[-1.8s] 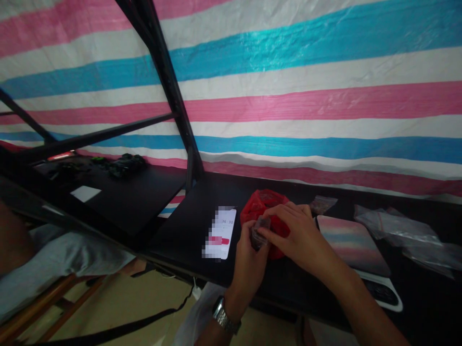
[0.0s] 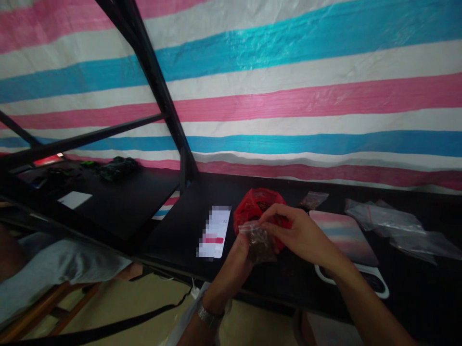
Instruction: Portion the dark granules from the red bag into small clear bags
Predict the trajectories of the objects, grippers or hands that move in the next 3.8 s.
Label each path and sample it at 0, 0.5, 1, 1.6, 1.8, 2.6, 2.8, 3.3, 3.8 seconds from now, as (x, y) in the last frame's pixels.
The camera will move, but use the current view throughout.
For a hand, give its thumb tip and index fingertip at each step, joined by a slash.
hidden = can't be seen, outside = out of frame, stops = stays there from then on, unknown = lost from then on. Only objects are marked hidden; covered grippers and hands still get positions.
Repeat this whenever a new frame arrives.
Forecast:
small clear zip bag: (258, 242) (266, 229) (275, 237) (273, 237) (273, 237) (270, 238) (268, 237) (262, 227) (271, 226)
left hand: (243, 231)/(264, 229) (261, 231)/(270, 228) (270, 231)/(284, 240) (266, 230)/(285, 245) (267, 231)/(286, 246) (261, 226)/(279, 241) (257, 224)/(276, 236) (257, 226)/(252, 216) (257, 230)/(263, 217)
right hand: (260, 226)/(258, 228) (274, 211)/(272, 213) (269, 214)/(263, 208) (266, 215)/(260, 205) (265, 215)/(261, 205) (263, 216)/(258, 208) (264, 216)/(259, 209) (268, 215)/(265, 203) (281, 214)/(283, 203)

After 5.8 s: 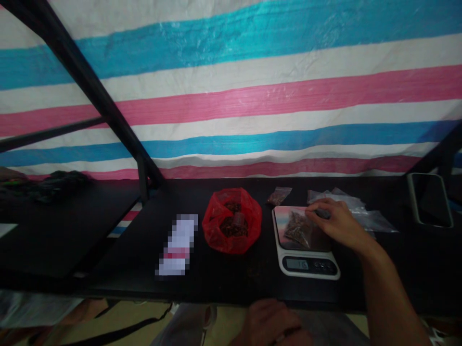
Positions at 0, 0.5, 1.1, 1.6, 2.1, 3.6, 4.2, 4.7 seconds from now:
small clear zip bag: (299, 230) (256, 235) (248, 238) (244, 231) (276, 217) (298, 229) stops
left hand: (299, 332)/(315, 345) (245, 230)/(250, 227) (239, 232)/(249, 234) (242, 243)/(246, 227) (240, 249)/(242, 228) (236, 262)/(246, 249) (232, 264)/(241, 253) (238, 268)/(245, 256)
right hand: (305, 211)/(305, 214) (249, 214)/(249, 213) (234, 217)/(232, 213) (239, 219)/(242, 209) (282, 205)/(285, 209) (287, 185)/(279, 192) (302, 204)/(301, 206) (294, 209)/(296, 215)

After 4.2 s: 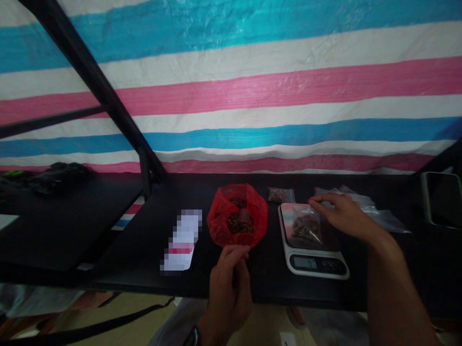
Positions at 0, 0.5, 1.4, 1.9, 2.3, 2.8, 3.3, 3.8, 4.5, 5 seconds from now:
small clear zip bag: (306, 226) (306, 225) (241, 274) (217, 253) (223, 249) (226, 237) (226, 237) (221, 242) (287, 230) (309, 225)
small clear scoop cup: (244, 215) (244, 215) (245, 219) (232, 220) (232, 222) (227, 221) (226, 222) (236, 216) (239, 218) (241, 219)
left hand: (239, 261)/(250, 250) (245, 266)/(254, 254) (253, 270)/(249, 265) (231, 240)/(231, 248) (231, 238)/(229, 244) (233, 230)/(228, 227) (234, 230)/(231, 222) (232, 232)/(219, 229) (242, 238)/(226, 220) (259, 242)/(247, 231)
right hand: (310, 201)/(308, 203) (303, 206)/(304, 212) (244, 218)/(240, 217) (229, 219)/(231, 219) (233, 211)/(235, 214) (227, 211)/(229, 205) (221, 224)/(220, 212) (238, 208)/(239, 203) (289, 214)/(288, 218) (322, 198)/(317, 200)

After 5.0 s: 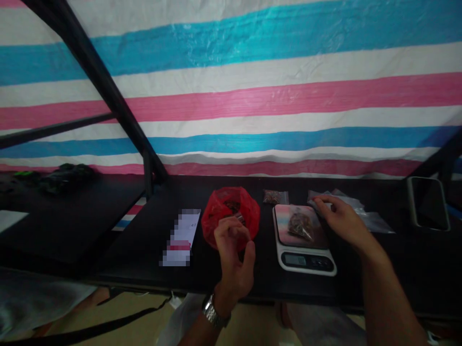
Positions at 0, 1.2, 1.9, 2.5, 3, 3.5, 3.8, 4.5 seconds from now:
small clear zip bag: (301, 225) (301, 225) (269, 214) (247, 218) (241, 218) (238, 218) (249, 262) (217, 267)
left hand: (251, 237)/(240, 227) (222, 262)/(214, 253) (266, 202)/(270, 205) (243, 209)/(246, 211) (241, 213)/(244, 217) (240, 212)/(244, 218) (237, 245)/(251, 250) (228, 263)/(239, 262)
right hand: (313, 199)/(309, 202) (304, 205)/(304, 210) (270, 194)/(272, 195) (251, 206)/(252, 197) (245, 208)/(245, 196) (239, 210)/(240, 203) (205, 206)/(204, 212) (193, 213)/(192, 222)

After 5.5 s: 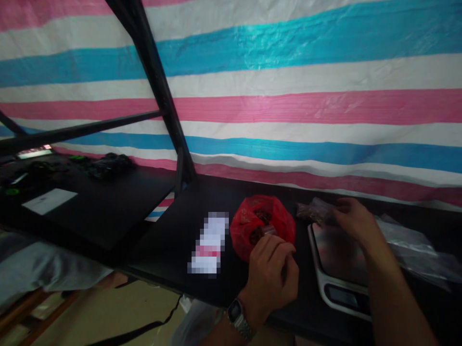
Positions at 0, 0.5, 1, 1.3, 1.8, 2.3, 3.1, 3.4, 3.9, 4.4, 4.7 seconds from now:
small clear zip bag: (320, 210) (309, 207) stops
small clear scoop cup: (269, 231) (269, 231) (269, 231) (269, 231) (269, 231) (269, 231) (271, 228) (270, 225) (269, 221) (262, 224) (265, 228)
small clear zip bag: hidden hidden hidden (411, 249) (312, 255) (295, 258) (267, 263) (250, 238) (238, 234) stops
left hand: (286, 254)/(298, 257) (291, 255)/(305, 259) (282, 260)/(297, 263) (285, 264)/(301, 267) (314, 260)/(307, 235) (310, 264)/(291, 233) (271, 258)/(264, 242) (257, 231)/(256, 226) (250, 222)/(250, 228) (241, 213)/(246, 219) (243, 213)/(248, 216)
right hand: (333, 205)/(333, 201) (308, 206)/(303, 204) (372, 226)/(375, 223) (400, 221)/(395, 219) (311, 242)/(302, 235) (296, 242)/(292, 246) (274, 227)/(268, 222) (262, 227)/(254, 220) (271, 218)/(265, 213) (265, 226)/(261, 224) (263, 228)/(259, 228)

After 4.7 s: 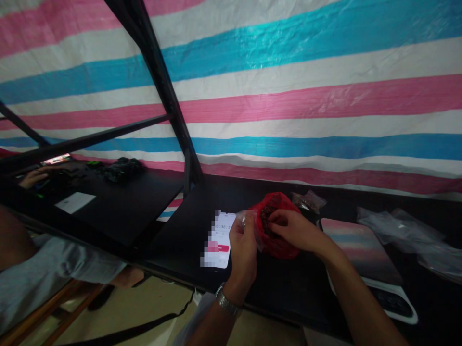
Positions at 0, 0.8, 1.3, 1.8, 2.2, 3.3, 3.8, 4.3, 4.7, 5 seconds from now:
small clear scoop cup: (273, 224) (272, 217) (273, 212) (273, 212) (278, 208) (277, 214) (287, 205) (280, 213) (289, 218) (291, 226)
small clear zip bag: (248, 227) (266, 226) (265, 224) (264, 223) (247, 221) (260, 228) (273, 227) (273, 228) (269, 226) (291, 263)
left hand: (251, 209)/(256, 212) (272, 225)/(268, 212) (267, 225)/(265, 211) (265, 224)/(262, 208) (254, 218)/(247, 209) (274, 225)/(261, 214) (281, 227)/(271, 213) (280, 228)/(273, 212) (279, 225)/(268, 213) (302, 263)/(291, 247)
right hand: (270, 224)/(266, 224) (278, 214)/(273, 208) (280, 215)/(273, 208) (277, 213)/(271, 206) (277, 210)/(273, 205) (272, 215)/(268, 212) (292, 205)/(288, 199) (288, 221)/(276, 204) (292, 223)/(283, 214) (297, 229)/(283, 225)

